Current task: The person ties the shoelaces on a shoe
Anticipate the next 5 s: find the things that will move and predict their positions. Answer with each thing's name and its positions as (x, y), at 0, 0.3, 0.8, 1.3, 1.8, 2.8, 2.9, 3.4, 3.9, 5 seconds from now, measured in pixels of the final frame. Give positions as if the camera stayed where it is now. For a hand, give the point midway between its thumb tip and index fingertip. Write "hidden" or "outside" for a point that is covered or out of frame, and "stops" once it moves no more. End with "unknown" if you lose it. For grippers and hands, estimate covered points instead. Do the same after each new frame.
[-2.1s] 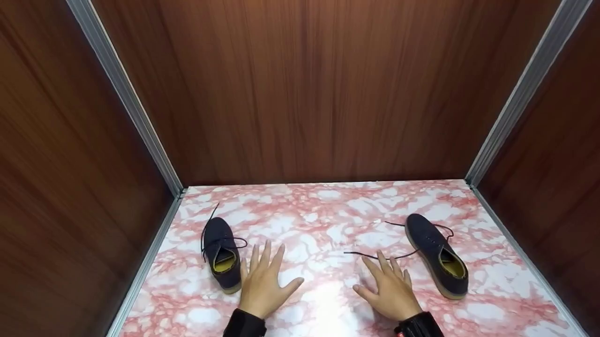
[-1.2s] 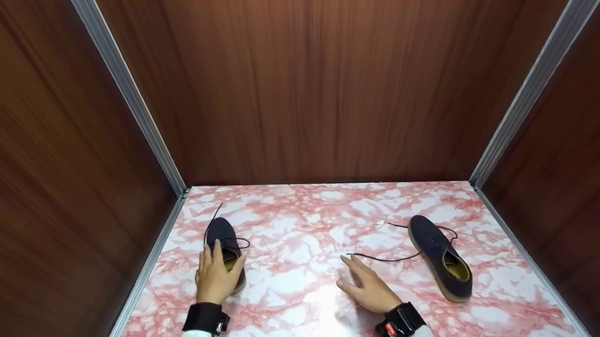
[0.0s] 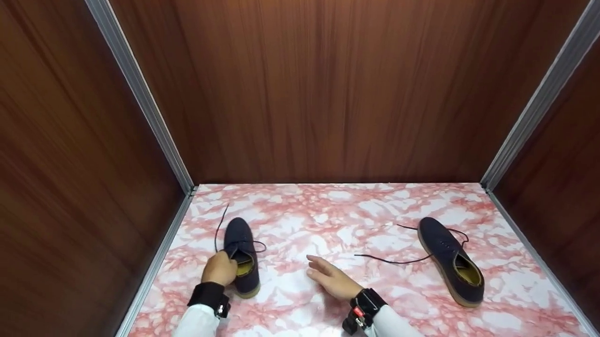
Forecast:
navy lace-up shoe: (242, 256) (265, 259) (298, 264) (325, 267) (336, 265) stops
left hand: (236, 257) (258, 258) (290, 261) (317, 264) (329, 263) (330, 258) (330, 253) (334, 246) (328, 233) (343, 237)
right hand: (312, 259) (307, 259) (318, 254) (343, 256) (356, 256) (359, 251) (359, 247) (365, 237) (373, 221) (384, 218)

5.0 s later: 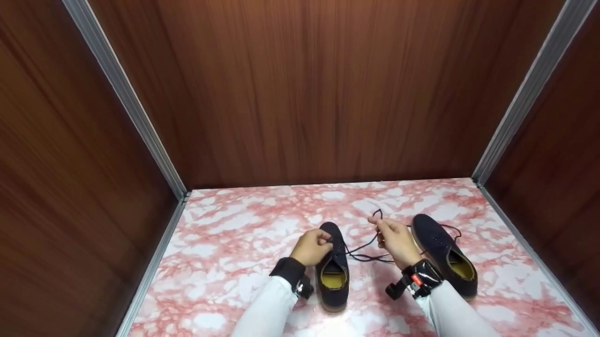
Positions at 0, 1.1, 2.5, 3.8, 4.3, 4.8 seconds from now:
right hand: (377, 217) (339, 206) (354, 244) (372, 234) (371, 233) (362, 229)

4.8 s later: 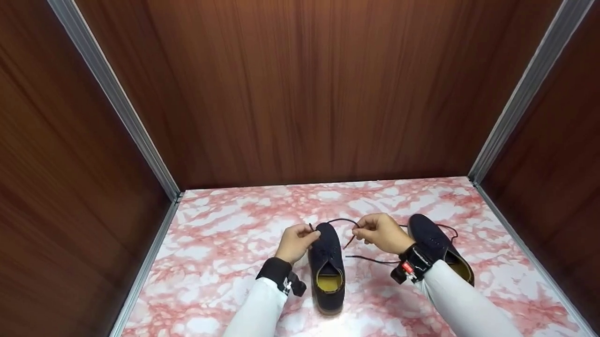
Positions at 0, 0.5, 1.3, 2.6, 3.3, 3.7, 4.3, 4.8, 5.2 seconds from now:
left hand: (323, 232) (322, 230) (323, 229) (314, 246) (325, 240) (325, 240) (317, 245) (319, 250) (320, 250)
right hand: (358, 231) (353, 228) (336, 250) (350, 254) (354, 254) (355, 247) (349, 235) (336, 234) (330, 238)

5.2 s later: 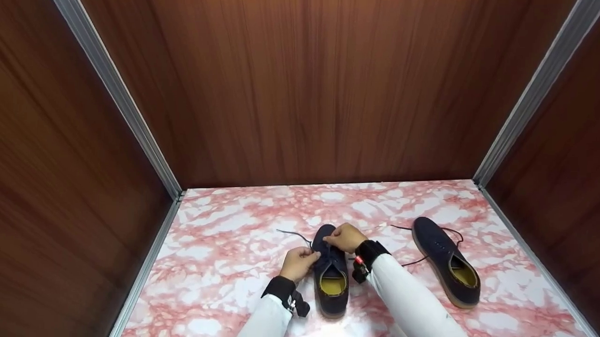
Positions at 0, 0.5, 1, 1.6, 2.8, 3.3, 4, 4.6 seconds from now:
left hand: (323, 253) (322, 254) (321, 252) (319, 249) (317, 245) (311, 230) (315, 222) (317, 223)
right hand: (334, 240) (332, 244) (336, 240) (351, 222) (364, 225) (375, 216) (370, 221) (370, 223)

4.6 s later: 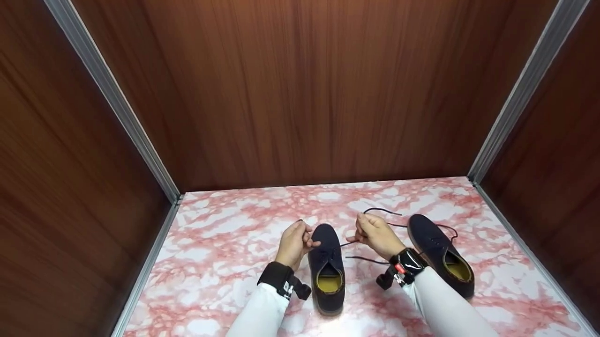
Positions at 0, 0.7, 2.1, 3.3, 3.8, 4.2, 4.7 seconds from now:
left hand: (313, 223) (307, 227) (300, 245) (307, 255) (306, 256) (309, 259) (311, 259)
right hand: (364, 221) (364, 224) (368, 235) (370, 232) stops

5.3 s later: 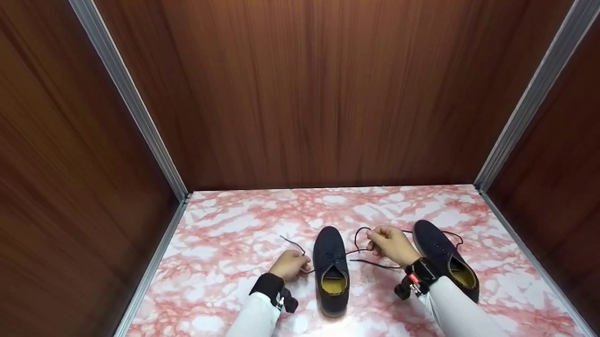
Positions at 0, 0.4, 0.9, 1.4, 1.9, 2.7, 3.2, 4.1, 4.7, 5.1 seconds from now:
left hand: (314, 260) (310, 249) (310, 242) (314, 241) (318, 236) (321, 250) (318, 251) (316, 252) (316, 251) (308, 247)
right hand: (372, 234) (371, 231) (375, 228) (375, 226) (373, 223) (348, 212) (336, 219) (328, 261) (331, 262) (332, 256)

